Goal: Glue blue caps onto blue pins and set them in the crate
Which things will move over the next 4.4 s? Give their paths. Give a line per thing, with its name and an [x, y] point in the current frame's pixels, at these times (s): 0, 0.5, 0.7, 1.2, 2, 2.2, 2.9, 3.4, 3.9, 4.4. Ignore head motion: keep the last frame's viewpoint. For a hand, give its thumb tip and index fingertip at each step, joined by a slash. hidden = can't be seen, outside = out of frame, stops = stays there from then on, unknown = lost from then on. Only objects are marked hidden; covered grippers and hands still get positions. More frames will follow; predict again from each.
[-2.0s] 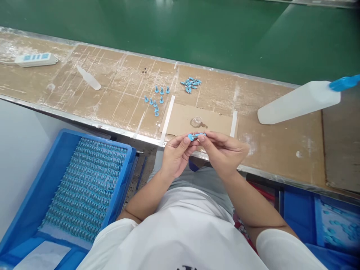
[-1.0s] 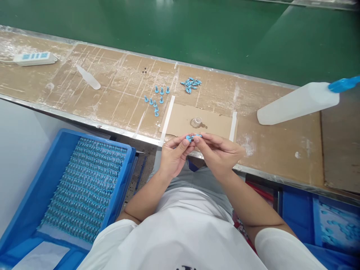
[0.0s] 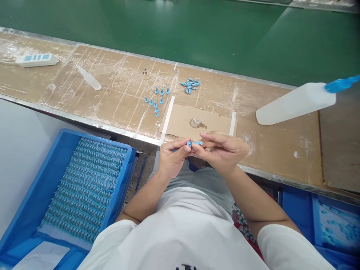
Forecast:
round blue cap: [189, 143] [192, 146] [190, 149] [193, 160] [194, 152] [195, 154] [194, 143] [192, 155] [187, 158] [178, 147]
small blue pin: [197, 143] [199, 141] [198, 142] [200, 151] [203, 147] [204, 148] [201, 137] [196, 145] [191, 147] [184, 139]
left hand: [191, 147]/[188, 140] [193, 148]/[189, 143] [192, 149]/[188, 145] [195, 161]/[187, 155] [193, 150]/[192, 151] [195, 152]/[191, 151] [191, 143]/[190, 142] [191, 155]/[187, 154] [188, 156]/[183, 157] [179, 149]/[173, 144]
right hand: [191, 147]/[201, 134] [193, 148]/[203, 135] [192, 147]/[199, 134] [193, 155]/[199, 143] [196, 150]/[207, 138] [192, 153]/[203, 137] [195, 139]/[200, 129] [189, 151]/[190, 137] [184, 156]/[185, 143] [182, 143]/[183, 131]

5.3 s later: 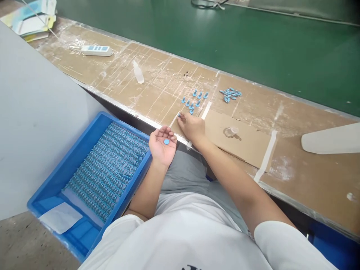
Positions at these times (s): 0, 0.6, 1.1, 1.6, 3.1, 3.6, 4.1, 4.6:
round blue cap: [166, 142] [173, 142] [193, 144] [199, 142] [198, 135] [212, 139] [210, 140] [208, 139]
small blue pin: hidden hidden hidden hidden [236, 99] [255, 132] [251, 133] [254, 131]
left hand: [160, 130]/[165, 127] [164, 129]/[173, 128] [184, 137]/[197, 133] [199, 144]/[199, 137] [197, 135]/[197, 131] [210, 140]/[211, 134] [208, 141]/[209, 136] [205, 141]/[208, 135]
right hand: [179, 118]/[181, 114] [177, 149]/[175, 139] [196, 142]/[201, 139] [203, 146]/[207, 148] [236, 102]/[237, 102] [255, 135]/[251, 134] [251, 135]/[249, 132] [252, 134]/[254, 129]

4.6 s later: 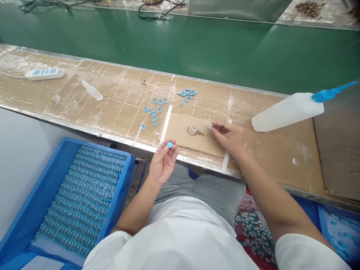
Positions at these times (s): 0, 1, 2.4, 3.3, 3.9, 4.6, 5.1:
round blue cap: [170, 145] [174, 145] [185, 145] [184, 146] [184, 148] [186, 154] [188, 162]
small blue pin: [211, 126] [198, 126] [195, 141] [191, 144] [190, 145] [194, 153] [197, 160]
left hand: [168, 147]/[168, 141] [172, 147]/[173, 141] [185, 147]/[185, 142] [184, 148]/[183, 143] [184, 150]/[183, 145] [189, 160]/[184, 150] [191, 167]/[187, 157]
right hand: [210, 129]/[211, 123] [200, 128]/[199, 124] [195, 145]/[200, 138] [191, 147]/[194, 142] [189, 149]/[193, 143] [190, 157]/[195, 149] [191, 160]/[196, 153]

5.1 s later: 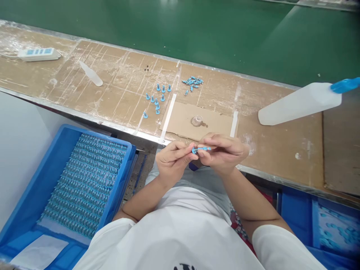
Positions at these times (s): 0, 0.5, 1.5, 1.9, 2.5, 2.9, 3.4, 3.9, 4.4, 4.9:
round blue cap: [193, 151] [195, 153] [199, 167] [199, 166] [200, 156] [202, 164] [198, 157] [201, 157] [202, 155] [199, 151]
small blue pin: [202, 149] [204, 148] [208, 159] [209, 158] [213, 157] [216, 155] [211, 156] [211, 159] [210, 157] [208, 150]
left hand: [195, 156]/[193, 145] [199, 159]/[193, 147] [199, 169]/[193, 158] [201, 169]/[192, 155] [200, 156]/[202, 154] [200, 166]/[199, 157] [195, 164]/[195, 155] [197, 165]/[206, 161] [198, 164]/[206, 158] [200, 157]/[198, 146]
right hand: [195, 150]/[203, 141] [199, 154]/[206, 141] [200, 165]/[197, 145] [201, 164]/[200, 152] [214, 160]/[210, 154] [211, 170]/[207, 162] [212, 165]/[208, 161] [209, 163]/[206, 162] [210, 163]/[207, 160] [209, 160]/[205, 148]

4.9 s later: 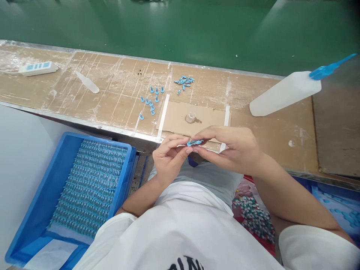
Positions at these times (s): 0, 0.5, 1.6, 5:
round blue cap: [189, 144] [187, 145] [182, 149] hidden
small blue pin: [197, 143] [194, 140] [194, 146] outside
left hand: [191, 150]/[188, 140] [189, 152]/[181, 144] [180, 156]/[180, 146] unknown
right hand: [199, 152]/[193, 141] [190, 148]/[193, 132] [186, 150]/[194, 134] outside

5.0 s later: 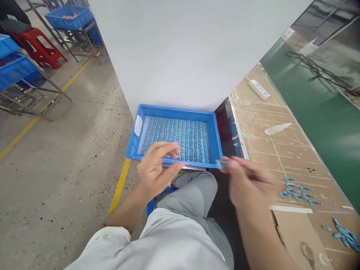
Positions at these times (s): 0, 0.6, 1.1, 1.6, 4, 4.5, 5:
left hand: [180, 168]/[174, 147] [159, 128]/[158, 124] [151, 120]/[148, 119] unknown
right hand: [225, 162]/[225, 155] [185, 157]/[188, 151] [203, 190]/[203, 190] [200, 192]/[199, 194] unknown

